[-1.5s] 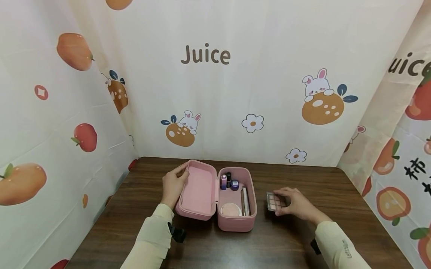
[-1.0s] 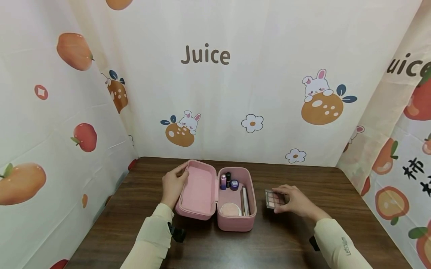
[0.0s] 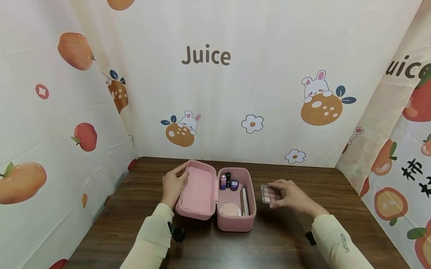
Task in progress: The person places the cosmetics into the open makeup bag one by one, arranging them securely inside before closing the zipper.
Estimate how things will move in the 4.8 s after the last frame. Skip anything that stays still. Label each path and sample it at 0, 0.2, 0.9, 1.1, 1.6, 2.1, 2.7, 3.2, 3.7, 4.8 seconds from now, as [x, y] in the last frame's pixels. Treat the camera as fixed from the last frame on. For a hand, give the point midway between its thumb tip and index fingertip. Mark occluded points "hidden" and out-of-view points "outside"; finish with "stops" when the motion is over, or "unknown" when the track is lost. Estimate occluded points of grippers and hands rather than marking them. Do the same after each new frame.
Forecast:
eyeshadow palette: [270, 195] [269, 194] [267, 192] [267, 191] [262, 190] [254, 189] [249, 188] [244, 187] [238, 188] [231, 190]
right hand: [270, 197] [269, 196] [267, 195] [266, 193] [261, 192] [254, 191] [247, 191] [242, 189] [237, 189] [230, 192]

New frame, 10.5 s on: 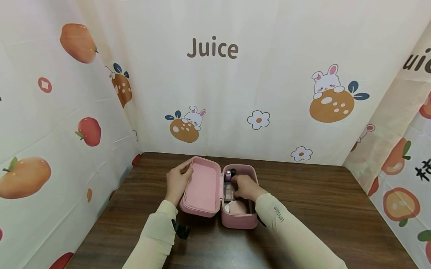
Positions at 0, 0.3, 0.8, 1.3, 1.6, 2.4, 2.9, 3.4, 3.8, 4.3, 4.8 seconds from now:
right hand: [233, 190] [234, 190] [231, 193] [232, 194] [232, 195] [232, 195] [232, 195] [238, 173] [257, 173] stops

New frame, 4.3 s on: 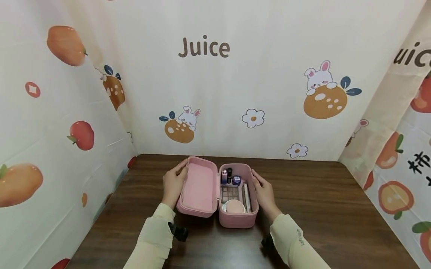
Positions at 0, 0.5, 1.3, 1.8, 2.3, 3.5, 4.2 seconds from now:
left hand: [186, 163] [183, 168] [182, 176] [183, 180] [182, 182] [184, 179] [186, 178]

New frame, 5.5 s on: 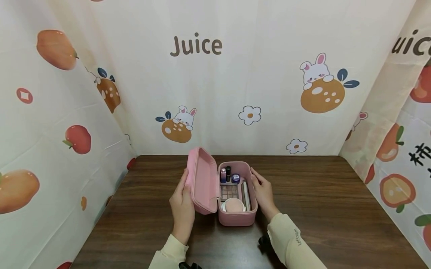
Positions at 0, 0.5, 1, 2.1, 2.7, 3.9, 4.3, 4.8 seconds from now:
left hand: [187, 176] [188, 175] [190, 175] [196, 174] [198, 174] [202, 174] [205, 173] [209, 173]

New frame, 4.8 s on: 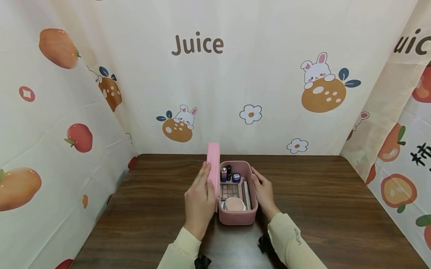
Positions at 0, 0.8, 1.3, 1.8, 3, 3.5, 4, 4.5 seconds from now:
left hand: [210, 172] [215, 172] [220, 173] [224, 173] [238, 178] [243, 179] [247, 181] [249, 183]

